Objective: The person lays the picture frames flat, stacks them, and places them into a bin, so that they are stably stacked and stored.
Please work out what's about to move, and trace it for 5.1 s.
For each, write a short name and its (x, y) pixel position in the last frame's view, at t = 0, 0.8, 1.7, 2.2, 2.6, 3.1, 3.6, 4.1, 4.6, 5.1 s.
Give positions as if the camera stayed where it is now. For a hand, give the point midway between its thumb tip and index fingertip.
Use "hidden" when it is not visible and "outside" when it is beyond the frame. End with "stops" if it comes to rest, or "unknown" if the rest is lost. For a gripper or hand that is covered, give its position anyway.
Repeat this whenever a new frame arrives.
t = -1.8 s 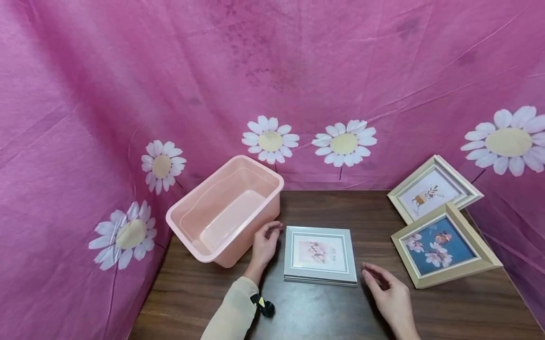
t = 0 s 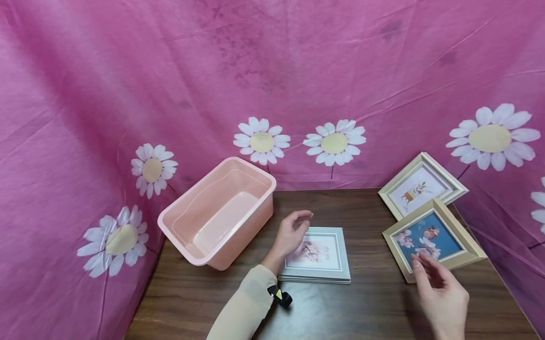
tan wooden frame with blue butterfly and blossom picture: (428, 241) (428, 241) (428, 241) (428, 241) (428, 240) (425, 238) (415, 233) (401, 224) (385, 220) (374, 222)
left hand: (319, 219) (340, 220) (357, 223) (359, 223) (358, 222) (356, 222) (354, 220) (353, 217) (350, 214) (344, 210)
right hand: (430, 259) (453, 267) (474, 270) (473, 266) (473, 265) (474, 261) (465, 252) (452, 243) (433, 234) (423, 233)

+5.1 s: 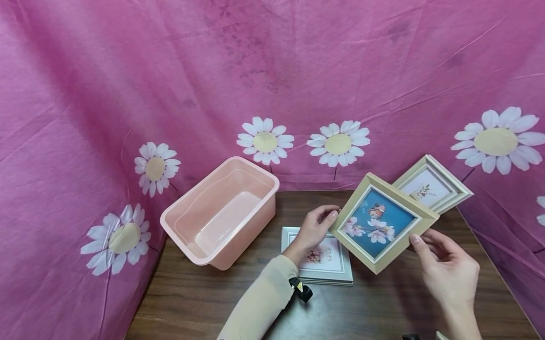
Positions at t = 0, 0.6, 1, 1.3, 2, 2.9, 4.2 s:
tan wooden frame with blue butterfly and blossom picture: (378, 224) (368, 227) (367, 227) (367, 227) (371, 225) (360, 225) (345, 231)
left hand: (348, 212) (343, 210) (340, 213) (341, 214) (334, 228) (321, 230) (305, 226)
right hand: (428, 236) (420, 237) (418, 237) (418, 237) (421, 235) (420, 233) (408, 238)

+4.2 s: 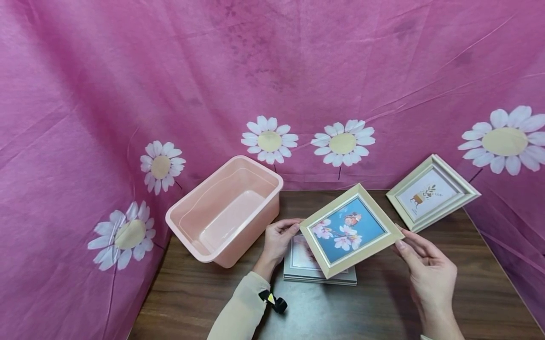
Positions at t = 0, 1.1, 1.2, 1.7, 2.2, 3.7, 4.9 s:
tan wooden frame with blue butterfly and blossom picture: (349, 230) (336, 233) (335, 234) (330, 235) (326, 238) (319, 248) (319, 249)
left hand: (308, 226) (298, 222) (298, 222) (296, 222) (296, 222) (296, 229) (295, 230)
right hand: (413, 238) (395, 249) (394, 250) (386, 257) (379, 264) (366, 278) (365, 276)

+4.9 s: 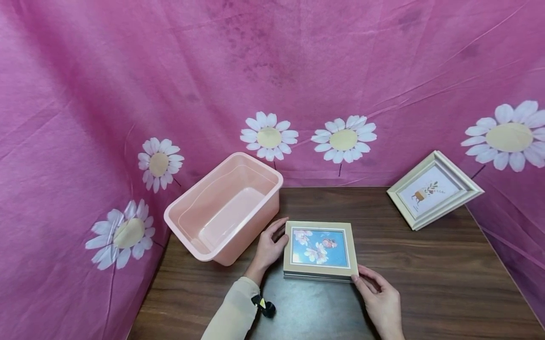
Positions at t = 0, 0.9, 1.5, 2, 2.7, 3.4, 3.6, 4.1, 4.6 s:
left hand: (295, 228) (295, 230) (294, 230) (293, 228) (293, 218) (309, 216) (314, 214) (324, 212) (335, 211)
right hand: (365, 275) (366, 274) (366, 274) (369, 273) (390, 261) (414, 247) (420, 243) (433, 236) (444, 228)

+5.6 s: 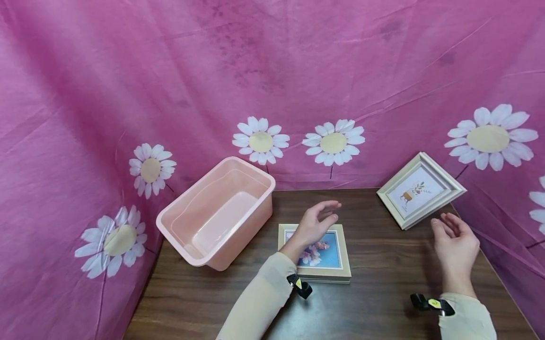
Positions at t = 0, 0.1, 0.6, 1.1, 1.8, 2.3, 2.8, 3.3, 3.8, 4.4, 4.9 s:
cream frame with white deer picture: (416, 191) (416, 191) (416, 191) (416, 191) (416, 193) (417, 196) (410, 193) (403, 193) (397, 196) (389, 198) (380, 201)
left hand: (348, 211) (350, 210) (360, 210) (364, 211) (368, 209) (369, 208) (364, 207) (362, 204) (357, 201) (354, 197) (350, 194)
right hand: (453, 217) (456, 216) (454, 211) (446, 211) (444, 211) (448, 214) (443, 214) (439, 215) (435, 216) (429, 218) (421, 220)

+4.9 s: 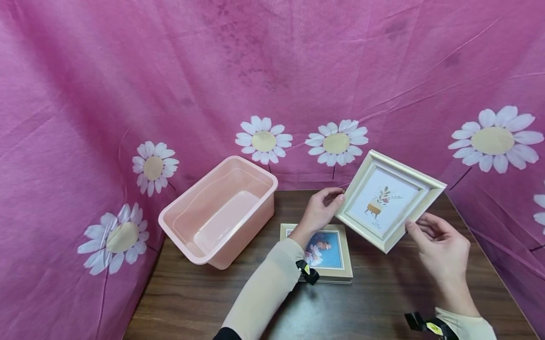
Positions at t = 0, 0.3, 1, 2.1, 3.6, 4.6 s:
cream frame with white deer picture: (383, 201) (379, 204) (368, 208) (370, 208) (363, 205) (352, 211)
left hand: (353, 195) (350, 194) (343, 195) (336, 206) (322, 216) (310, 216)
right hand: (424, 221) (420, 223) (412, 226) (413, 226) (402, 226) (417, 217)

